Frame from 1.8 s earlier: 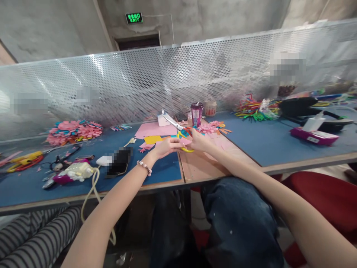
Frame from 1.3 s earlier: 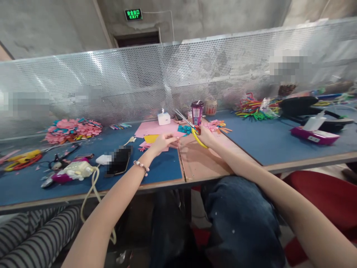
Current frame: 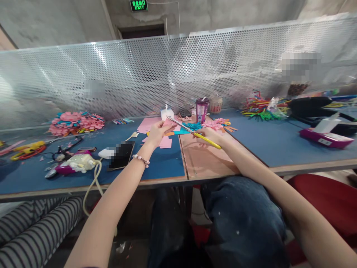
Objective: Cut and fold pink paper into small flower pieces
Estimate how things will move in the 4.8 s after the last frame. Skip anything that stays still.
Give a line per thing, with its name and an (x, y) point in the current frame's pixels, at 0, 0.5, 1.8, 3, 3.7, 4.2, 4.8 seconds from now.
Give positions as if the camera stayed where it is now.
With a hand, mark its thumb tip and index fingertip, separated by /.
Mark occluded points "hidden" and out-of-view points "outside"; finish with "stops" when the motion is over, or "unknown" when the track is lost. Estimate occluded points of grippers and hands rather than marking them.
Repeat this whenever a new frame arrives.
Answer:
scissors with yellow and red handles: (194, 132) (194, 128) (192, 135) (190, 125) (192, 126) (196, 132) (194, 136)
small folded pink paper: (168, 123) (174, 128) (181, 135) (166, 123) (166, 123) (168, 125) (169, 125)
left hand: (173, 125)/(171, 125) (178, 131)/(176, 128) (187, 138)/(184, 138) (172, 124)/(172, 125) (171, 124)/(171, 125) (173, 126)/(173, 126) (175, 127)/(176, 125)
right hand: (199, 140)/(194, 140) (194, 131)/(195, 135) (187, 140)/(188, 136) (193, 135)/(194, 130) (192, 136)/(197, 133) (197, 137)/(197, 138) (196, 140)/(194, 138)

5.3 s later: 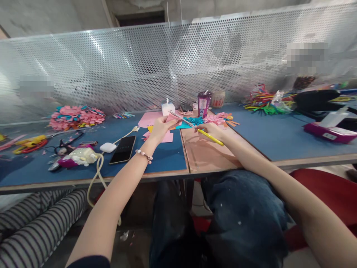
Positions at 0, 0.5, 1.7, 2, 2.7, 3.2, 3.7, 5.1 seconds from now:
right hand: (199, 134)/(196, 133) (199, 133)/(196, 133) (200, 134)/(197, 135) (201, 134)/(199, 136) (196, 130)/(199, 132) (195, 132)/(200, 135) (196, 134)/(201, 137) (198, 134)/(202, 137)

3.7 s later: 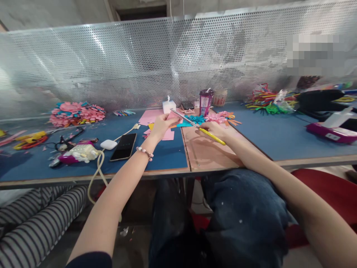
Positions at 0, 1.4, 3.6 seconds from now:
small folded pink paper: (173, 117) (174, 117) (190, 131)
left hand: (179, 119)/(179, 118) (179, 119)/(179, 118) (193, 136)/(189, 137)
right hand: (198, 132)/(203, 135) (200, 132)/(204, 135) (196, 125)/(199, 129)

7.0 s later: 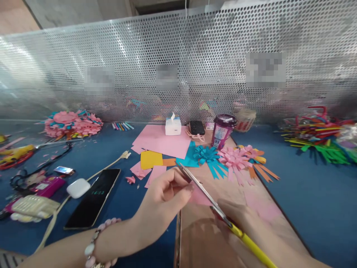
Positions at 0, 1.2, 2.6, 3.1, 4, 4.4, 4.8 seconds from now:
scissors with yellow and red handles: (226, 220) (225, 222) (232, 210) (229, 217) stops
small folded pink paper: (197, 194) (197, 194) (178, 168) (179, 172) (176, 171) stops
left hand: (192, 186)/(186, 195) (192, 186)/(189, 193) (182, 170)/(177, 165) (184, 174)/(179, 171) (183, 173)/(176, 172) stops
right hand: (224, 229)/(225, 232) (222, 230)/(225, 236) (223, 213)/(234, 230) (224, 219)/(233, 236) (219, 218)/(230, 237) stops

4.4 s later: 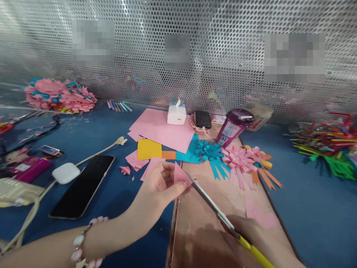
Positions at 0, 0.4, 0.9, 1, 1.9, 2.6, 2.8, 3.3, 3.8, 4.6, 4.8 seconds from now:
scissors with yellow and red handles: (231, 228) (231, 228) (230, 228) (232, 228) (233, 230) (233, 230) (232, 229) (236, 223) (229, 213) (214, 187) (218, 186)
small folded pink paper: (181, 176) (181, 176) (179, 175) (180, 175) (180, 176) (181, 177) (181, 177) (179, 173) (185, 186) (177, 167) (172, 167)
left hand: (190, 181)/(180, 177) (190, 180)/(180, 176) (189, 180)/(179, 175) (188, 181)/(180, 175) (190, 182)/(179, 179) (188, 183)/(179, 178) (188, 182)/(179, 178) (185, 177)/(179, 175) (180, 191)/(185, 193) (176, 165)/(176, 162) (174, 164)/(172, 160)
right hand: (222, 228)/(230, 246) (221, 226)/(227, 245) (223, 229)/(230, 247) (222, 228)/(229, 248) (222, 228)/(232, 249) (221, 228)/(229, 247) (223, 231)/(231, 249) (221, 223)/(234, 244) (217, 211)/(231, 228) (218, 198)/(219, 192) (221, 197)/(222, 186)

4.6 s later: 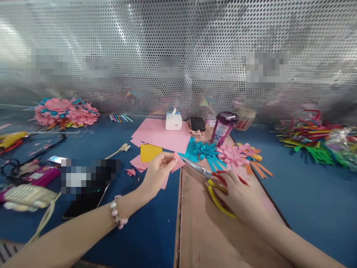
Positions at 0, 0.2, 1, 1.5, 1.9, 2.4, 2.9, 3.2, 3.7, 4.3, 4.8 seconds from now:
scissors with yellow and red handles: (211, 179) (215, 176) (280, 248) (225, 189) (211, 179) (217, 178) (216, 185) (215, 197) stops
small folded pink paper: (177, 162) (174, 162) (160, 158) (157, 159) (153, 162) (155, 167) (150, 162) (155, 167) (160, 164) (161, 168) (159, 168)
left hand: (177, 160)/(176, 158) (175, 158)/(173, 156) (164, 157)/(164, 154) (161, 157)/(160, 157) (158, 159)/(158, 157) (165, 169)/(165, 166) (158, 164)/(158, 160) (162, 169)/(162, 165) (160, 164)/(159, 163) (161, 169)/(161, 166) (160, 172)/(160, 168)
right hand: (216, 187)/(217, 183) (219, 186)/(219, 177) (284, 257)/(278, 234) (223, 189)/(235, 180) (212, 177)/(222, 171) (217, 179)/(227, 176) (218, 183)/(223, 183) (214, 177)/(210, 176) (164, 157)/(167, 167) (165, 167)/(167, 174) (164, 168)/(167, 172)

